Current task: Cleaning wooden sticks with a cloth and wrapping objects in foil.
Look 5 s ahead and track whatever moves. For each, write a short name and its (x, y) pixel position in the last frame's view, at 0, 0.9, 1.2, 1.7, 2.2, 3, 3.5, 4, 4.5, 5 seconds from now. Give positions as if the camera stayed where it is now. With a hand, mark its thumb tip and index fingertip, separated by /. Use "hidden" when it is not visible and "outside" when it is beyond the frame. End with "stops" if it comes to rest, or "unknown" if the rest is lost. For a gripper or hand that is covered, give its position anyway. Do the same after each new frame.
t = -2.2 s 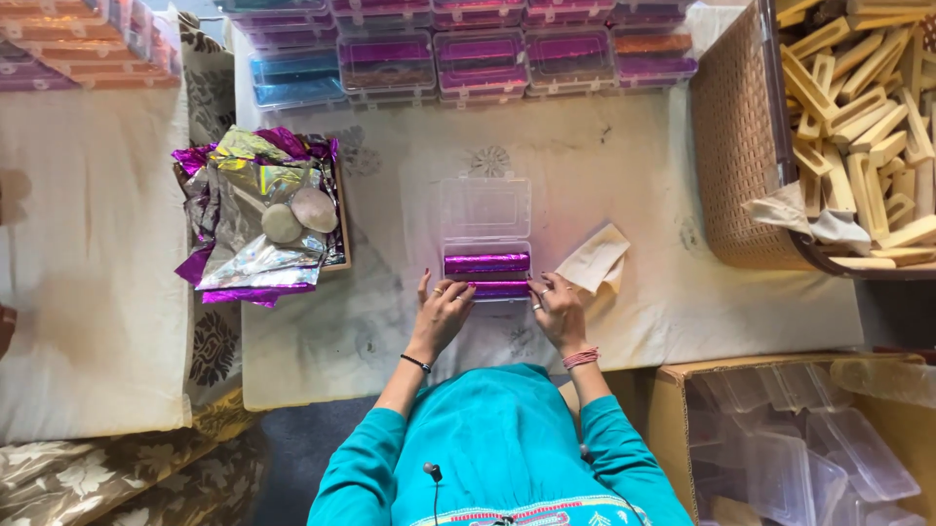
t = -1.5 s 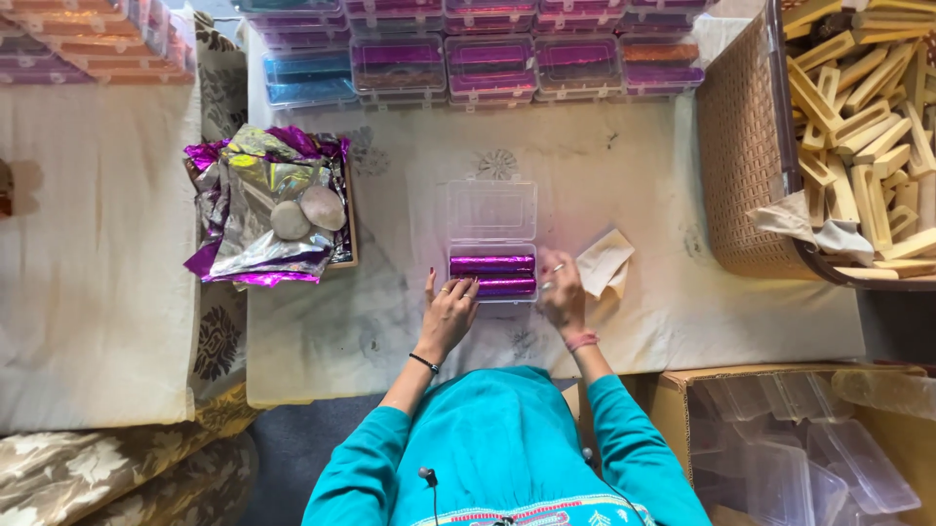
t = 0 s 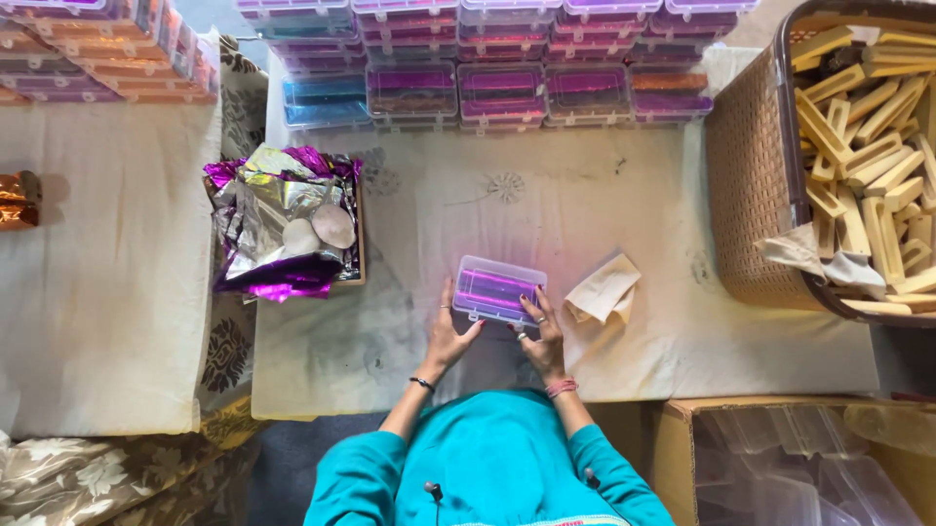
clear plastic box with purple foil rolls: (499, 291) (296, 94) (316, 98) (329, 93) stops
grooved wooden stick: hidden hidden hidden hidden hidden hidden outside outside (935, 211) outside
left hand: (479, 320)/(451, 281) (307, 104)/(287, 108) (316, 105)/(314, 113) (374, 144)/(359, 151) (504, 326)/(515, 332) (558, 346)/(567, 345) unknown
right hand: (514, 329)/(522, 297) (490, 327)/(508, 297) (484, 322)/(501, 292) (486, 322)/(502, 292) (626, 402)/(607, 396) outside outside outside (897, 241)/(917, 243) (839, 230)/(851, 226)

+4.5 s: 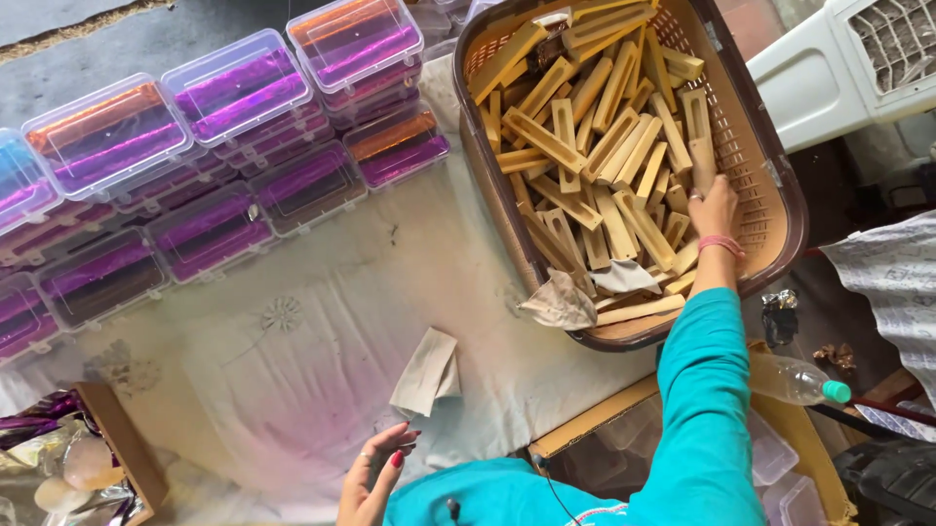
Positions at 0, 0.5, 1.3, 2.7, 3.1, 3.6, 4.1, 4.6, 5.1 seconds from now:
grooved wooden stick: (703, 164) (718, 214) (718, 214) (718, 214) (705, 201) (694, 190) (706, 177) (545, 187) (552, 208)
left hand: (398, 459)/(403, 428) (407, 460)/(412, 430) (400, 451)/(403, 421) (409, 465)/(407, 433) (410, 464)/(409, 431) (403, 463)/(400, 430) (406, 470)/(405, 435) (413, 484)/(412, 448) (415, 508)/(413, 468)
right hand: (692, 190)/(712, 182) (626, 221)/(637, 209) (689, 167)/(718, 156) (630, 151)/(642, 153) (700, 193)/(716, 192) (704, 226)/(736, 208) (704, 197)/(722, 196) (580, 207)/(584, 193) (566, 228)/(582, 222)

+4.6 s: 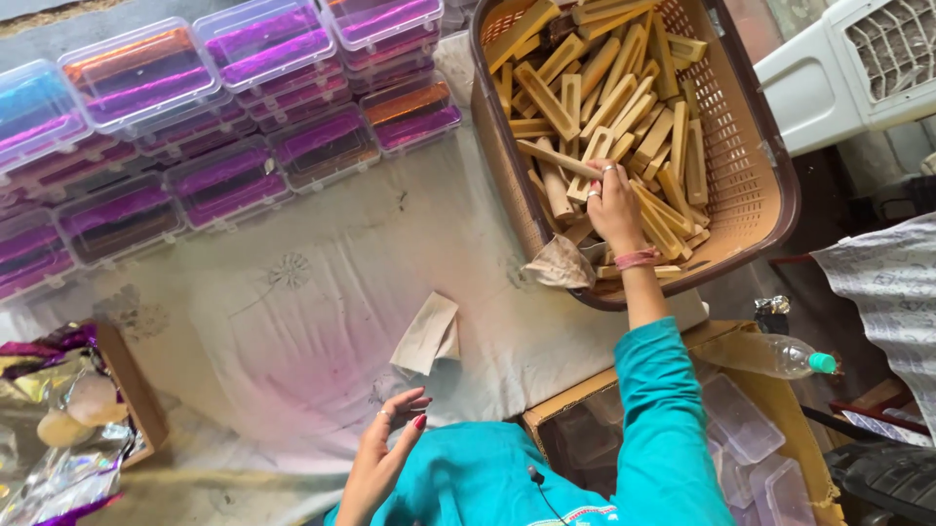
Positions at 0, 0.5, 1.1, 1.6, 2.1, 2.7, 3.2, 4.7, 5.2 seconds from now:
cream wiping cloth: (427, 335) (427, 335) (427, 335) (427, 335) (427, 335) (427, 335) (427, 335) (230, 359) (236, 334)
grooved wooden stick: (560, 159) (566, 179) (583, 223) (662, 185) (805, 154) (383, 452) (343, 414) (263, 346) (225, 380)
grooved wooden stick: (554, 187) (554, 187) (554, 187) (554, 187) (554, 187) (554, 187) (585, 180) (311, 382) (311, 382)
crumpled stained beige rag: (559, 264) (559, 264) (559, 264) (622, 245) (714, 243) (698, 253) stops
left hand: (419, 422)/(420, 391) (421, 441)/(421, 406) (417, 480)/(418, 443) (382, 501)/(383, 464) (357, 504)/(359, 468) (382, 476)/(370, 454) (335, 427)/(355, 413) (269, 368)/(234, 341) (252, 376)/(210, 352)
right hand: (593, 180)/(597, 166) (578, 198)/(593, 193) (586, 242)/(599, 236) (670, 232)/(686, 223) (795, 194)/(814, 210) (407, 433)/(410, 423) (602, 206)/(616, 193) (248, 400)/(236, 388) (251, 375)/(238, 365)

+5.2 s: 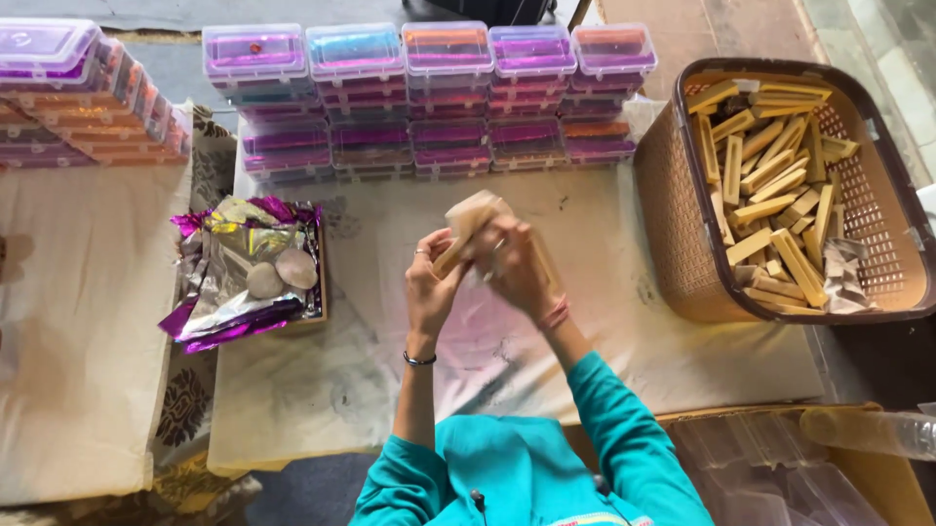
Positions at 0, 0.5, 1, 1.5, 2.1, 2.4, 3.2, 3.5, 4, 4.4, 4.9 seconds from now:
cream wiping cloth: (475, 219) (495, 216) (467, 236) (472, 217) (510, 203) (541, 221) (482, 218) (472, 231) (487, 219) (516, 190) (451, 269)
grooved wooden stick: (455, 251) (463, 247) (476, 238) (466, 244) (496, 249) (507, 262) (484, 220) (469, 215) (484, 225) (488, 257) (424, 226)
left hand: (468, 258)/(448, 229) (438, 242)/(458, 244) (439, 243)/(457, 253) (434, 243)/(451, 250) (471, 248)/(484, 241) (484, 254)/(492, 286) (468, 248)/(478, 279) (468, 248)/(479, 275) (476, 264)/(478, 292) (459, 248)/(478, 281) (398, 254)/(423, 245)
right hand: (478, 251)/(476, 238) (479, 250)/(477, 238) (464, 269)/(460, 256) (478, 250)/(476, 243) (530, 202)/(524, 198) (549, 209)/(540, 214) (494, 217)/(490, 213) (487, 231)/(487, 216) (498, 217)/(490, 209) (533, 193)/(511, 197) (446, 278)/(449, 253)

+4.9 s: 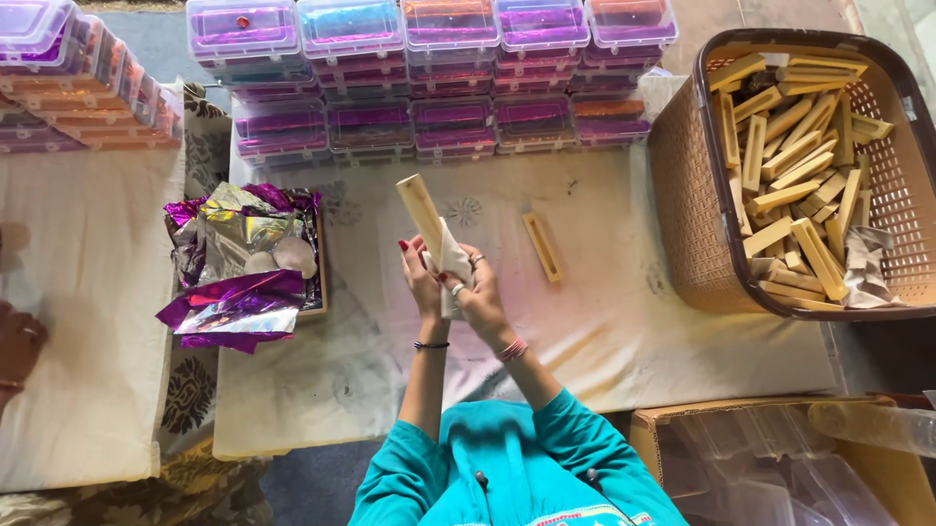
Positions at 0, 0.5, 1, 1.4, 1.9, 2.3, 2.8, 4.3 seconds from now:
cream wiping cloth: (452, 266) (530, 180) (503, 201) (477, 222) (471, 238) (533, 193) (527, 199) (504, 229)
grooved wooden stick: (424, 219) (493, 231) (486, 229) (489, 218) (483, 228) (504, 249) (511, 254) (510, 207)
left hand: (398, 248)/(424, 238) (474, 242)/(475, 231) (456, 243)/(461, 258) (469, 243)/(479, 279) (482, 267)/(486, 280) (481, 252)/(491, 279) (492, 253)/(492, 262) (504, 259)/(501, 276)
right hand: (446, 274)/(450, 247) (543, 179)/(532, 183) (529, 204)/(510, 203) (494, 227)/(485, 218) (504, 218)/(486, 214) (554, 194)/(539, 187) (545, 193)/(523, 196) (528, 220)/(518, 217)

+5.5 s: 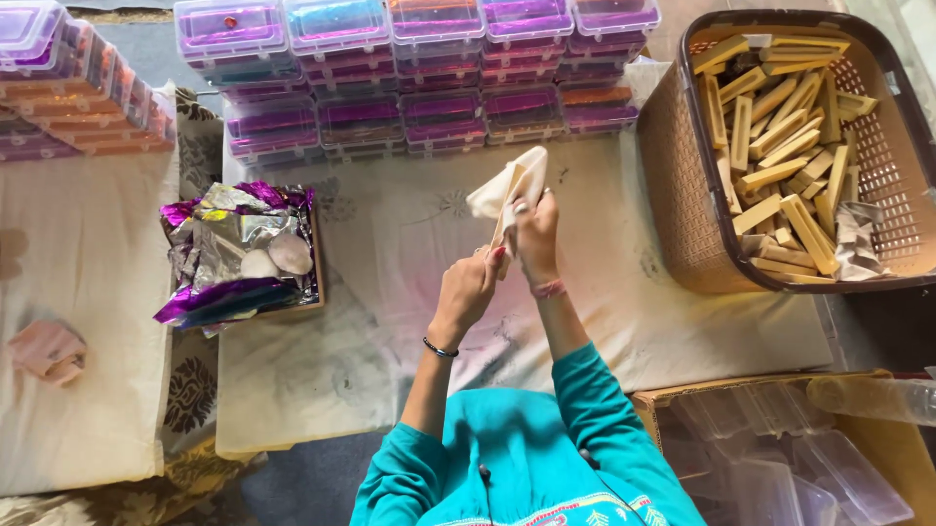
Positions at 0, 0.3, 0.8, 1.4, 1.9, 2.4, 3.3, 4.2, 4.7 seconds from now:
cream wiping cloth: (510, 187) (478, 225) (515, 181) (527, 192) (505, 210) (525, 212) (479, 280) (474, 292) (470, 282)
grooved wooden stick: (505, 215) (494, 209) (510, 240) (510, 235) (501, 244) (508, 257) (438, 255) (440, 238) (448, 241)
left hand: (492, 249)/(494, 267) (477, 242)/(488, 257) (492, 251)/(500, 281) (494, 248)/(507, 276) (503, 261)/(494, 289) (489, 250)/(501, 294) (416, 230)/(420, 219) (448, 237)/(454, 231) (443, 234)/(457, 244)
right hand: (515, 203)/(515, 202) (491, 233)/(492, 216) (540, 187)/(514, 183) (561, 177)/(536, 174) (525, 197)/(504, 200) (547, 192)/(512, 189) (485, 280)/(475, 267) (477, 265)/(471, 276) (473, 259)/(463, 275)

